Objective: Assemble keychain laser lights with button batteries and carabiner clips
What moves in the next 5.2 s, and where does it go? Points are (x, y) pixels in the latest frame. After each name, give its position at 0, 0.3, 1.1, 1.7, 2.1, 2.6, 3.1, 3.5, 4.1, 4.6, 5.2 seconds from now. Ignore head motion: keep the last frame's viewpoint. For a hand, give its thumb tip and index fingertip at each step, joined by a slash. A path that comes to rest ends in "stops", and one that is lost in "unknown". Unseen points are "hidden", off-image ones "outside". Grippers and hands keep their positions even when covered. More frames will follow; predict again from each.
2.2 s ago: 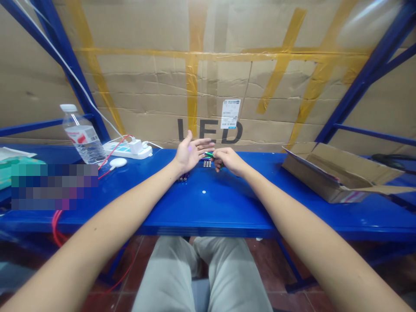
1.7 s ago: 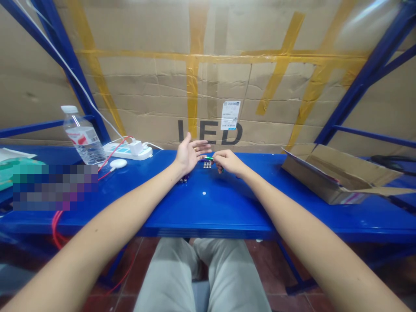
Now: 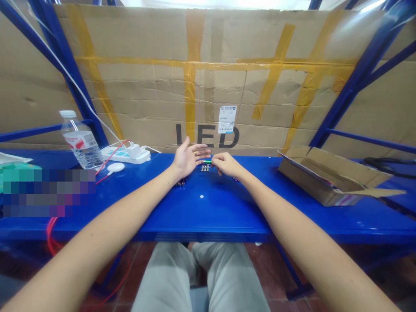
left hand: (188, 135)/(207, 146) (188, 135)/(207, 146) (189, 135)/(207, 146) (211, 159)/(211, 160) (204, 158)/(204, 156) (201, 157)/(201, 155) (200, 156)/(200, 155) (200, 159)/(204, 157) (200, 158)/(202, 160) (200, 158)/(204, 159) (184, 169)/(188, 170)
right hand: (213, 162)/(214, 167) (213, 162)/(214, 167) (213, 161)/(215, 166) (215, 162)/(214, 166) (220, 161)/(220, 154) (220, 159)/(218, 157) (219, 157)/(217, 158) (219, 159)/(216, 160) (220, 161)/(214, 161) (223, 161)/(214, 160) (209, 167)/(199, 169)

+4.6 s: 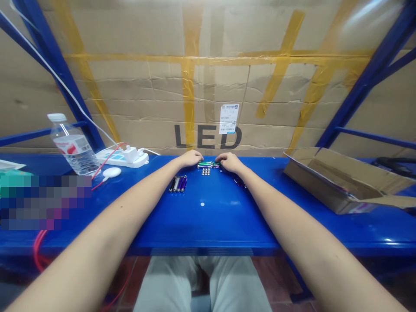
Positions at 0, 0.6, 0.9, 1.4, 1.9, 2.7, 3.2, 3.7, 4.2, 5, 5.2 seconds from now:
green keychain laser light: (205, 164) (206, 172) stops
purple keychain laser light: (184, 183) (184, 183) (185, 184) (200, 187) (201, 186) (215, 167) (228, 159) (223, 165) (217, 170) stops
silver button battery: hidden hidden hidden hidden hidden hidden hidden (205, 182) (204, 182) (210, 172) hidden
left hand: (200, 160)/(205, 161) (183, 173)/(188, 174) (183, 175)/(186, 176) (189, 176)/(192, 179) (196, 177)/(200, 179) (209, 165)/(213, 166) (204, 175)/(208, 177) (203, 179)/(212, 183) (204, 183)/(204, 182) (206, 176)/(210, 176) (213, 173)/(217, 172)
right hand: (224, 163)/(214, 162) (210, 171)/(198, 173) (195, 185)/(182, 182) (204, 185)/(195, 190) (234, 168)/(228, 169) (214, 171)/(217, 175) (224, 163)/(227, 160) (223, 172)/(223, 166) (218, 177)/(215, 170) (220, 178)/(216, 174) (220, 178)/(216, 174)

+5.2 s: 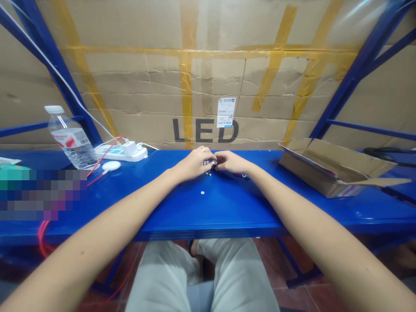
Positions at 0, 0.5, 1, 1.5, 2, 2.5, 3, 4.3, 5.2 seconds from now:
purple keychain laser light: (215, 162) (216, 162) (215, 162) (216, 163) (216, 163) (215, 162) (215, 163) (210, 159) (194, 148)
silver button battery: (207, 173) (207, 173) (207, 173) (207, 173) (209, 172) (212, 162) hidden hidden hidden
left hand: (213, 163)/(216, 163) (215, 163)/(216, 166) (210, 163)/(216, 165) (206, 170)/(208, 172) (207, 174)/(210, 175) (211, 162)/(215, 163) (211, 163)/(215, 164) (213, 163)/(213, 158) (199, 146)/(199, 144)
right hand: (219, 168)/(215, 165) (216, 168)/(213, 165) (216, 167)/(215, 164) (220, 168)/(216, 165) (220, 169)/(215, 166) (217, 169)/(214, 165) (217, 169)/(216, 165) (213, 168)/(214, 163) (204, 164)/(204, 165)

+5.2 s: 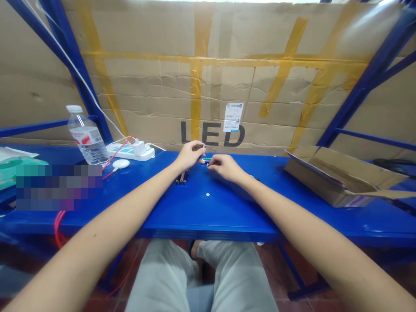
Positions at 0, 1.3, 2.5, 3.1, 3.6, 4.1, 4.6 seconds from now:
purple keychain laser light: (201, 150) (215, 161) (216, 161) (218, 161) (219, 161) (214, 159) (213, 158)
small carabiner clip: hidden hidden hidden hidden hidden (228, 173) (221, 162)
left hand: (205, 149)/(206, 147) (216, 161)/(216, 161) (216, 160)/(218, 162) (219, 163)/(218, 167) (217, 161)/(219, 162) (213, 160)/(216, 160) (217, 161)/(217, 163)
right hand: (209, 167)/(210, 168) (220, 161)/(223, 168) (219, 162)/(225, 169) (220, 163)/(225, 169) (231, 166)/(235, 167) (233, 177)/(232, 177) (220, 162)/(223, 161)

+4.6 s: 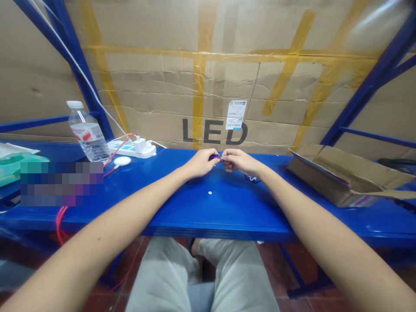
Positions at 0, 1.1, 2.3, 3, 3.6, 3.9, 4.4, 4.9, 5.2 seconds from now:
left hand: (220, 159)/(219, 161) (216, 155)/(216, 151) (212, 148)/(210, 149) (192, 126)/(212, 137) (193, 128)/(213, 141) stops
right hand: (222, 160)/(226, 159) (223, 155)/(227, 156) (221, 157)/(220, 159) (215, 160)/(215, 166) stops

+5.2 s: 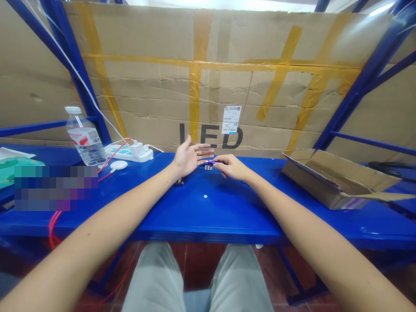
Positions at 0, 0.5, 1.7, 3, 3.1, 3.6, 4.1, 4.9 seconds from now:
purple keychain laser light: (210, 160) (210, 161) (212, 161) (213, 158) (215, 158) (204, 158) (213, 158) (220, 161)
left hand: (190, 133)/(211, 145) (190, 132)/(211, 145) (192, 133)/(212, 146) (206, 143)/(212, 150) (213, 154)/(213, 154) (209, 145)/(210, 148) (215, 165)/(213, 157) (216, 159)/(215, 157)
right hand: (213, 164)/(209, 168) (213, 165)/(209, 167) (213, 162)/(212, 166) (213, 163)/(214, 165) (213, 163)/(214, 163) (216, 159)/(213, 160) (214, 158)/(218, 156) (216, 154)/(221, 155)

